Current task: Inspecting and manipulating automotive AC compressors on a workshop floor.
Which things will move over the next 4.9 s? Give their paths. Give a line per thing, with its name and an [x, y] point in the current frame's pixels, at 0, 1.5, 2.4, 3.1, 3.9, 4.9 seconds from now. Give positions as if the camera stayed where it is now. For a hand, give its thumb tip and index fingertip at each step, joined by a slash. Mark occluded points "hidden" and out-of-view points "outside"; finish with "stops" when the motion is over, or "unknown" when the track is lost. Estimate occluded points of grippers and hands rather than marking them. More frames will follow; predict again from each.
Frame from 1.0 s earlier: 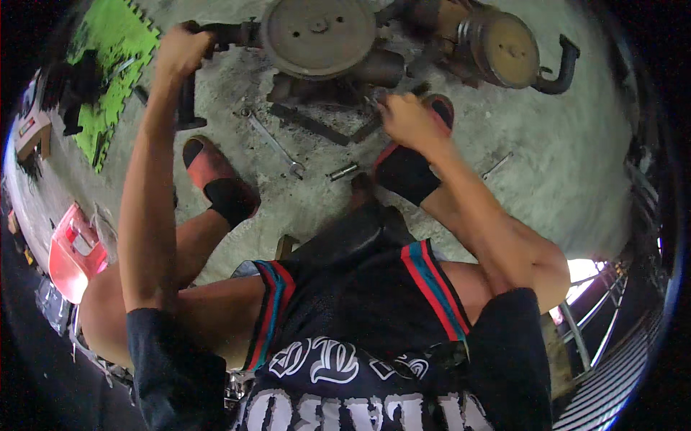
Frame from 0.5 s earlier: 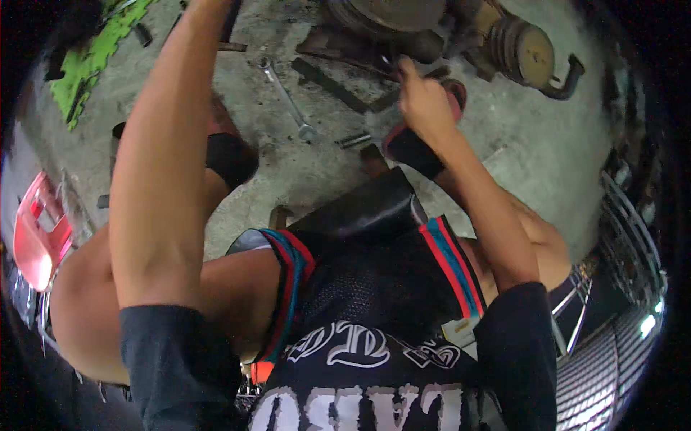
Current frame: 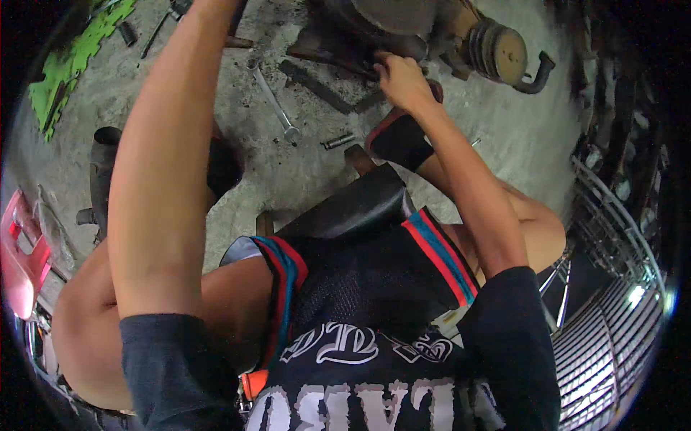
small metal scraper tool: [374, 65] hidden hidden hidden [402, 92] [376, 69]
right hand: [380, 63]/[378, 52] [393, 76]/[391, 72] [400, 72]/[400, 68] [380, 77]/[379, 75] [410, 105]/[405, 84] [388, 80]/[378, 63]

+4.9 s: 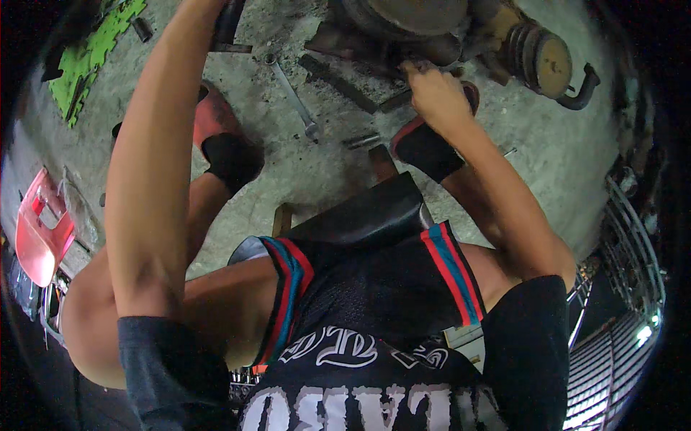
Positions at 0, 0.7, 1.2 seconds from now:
dark compressor with large grey pulley and pipe: [391, 24] [405, 27] [402, 22]
small metal scraper tool: [404, 69] [420, 79] hidden
right hand: [416, 82]/[406, 63] [425, 88]/[426, 70] [406, 73]/[394, 55]

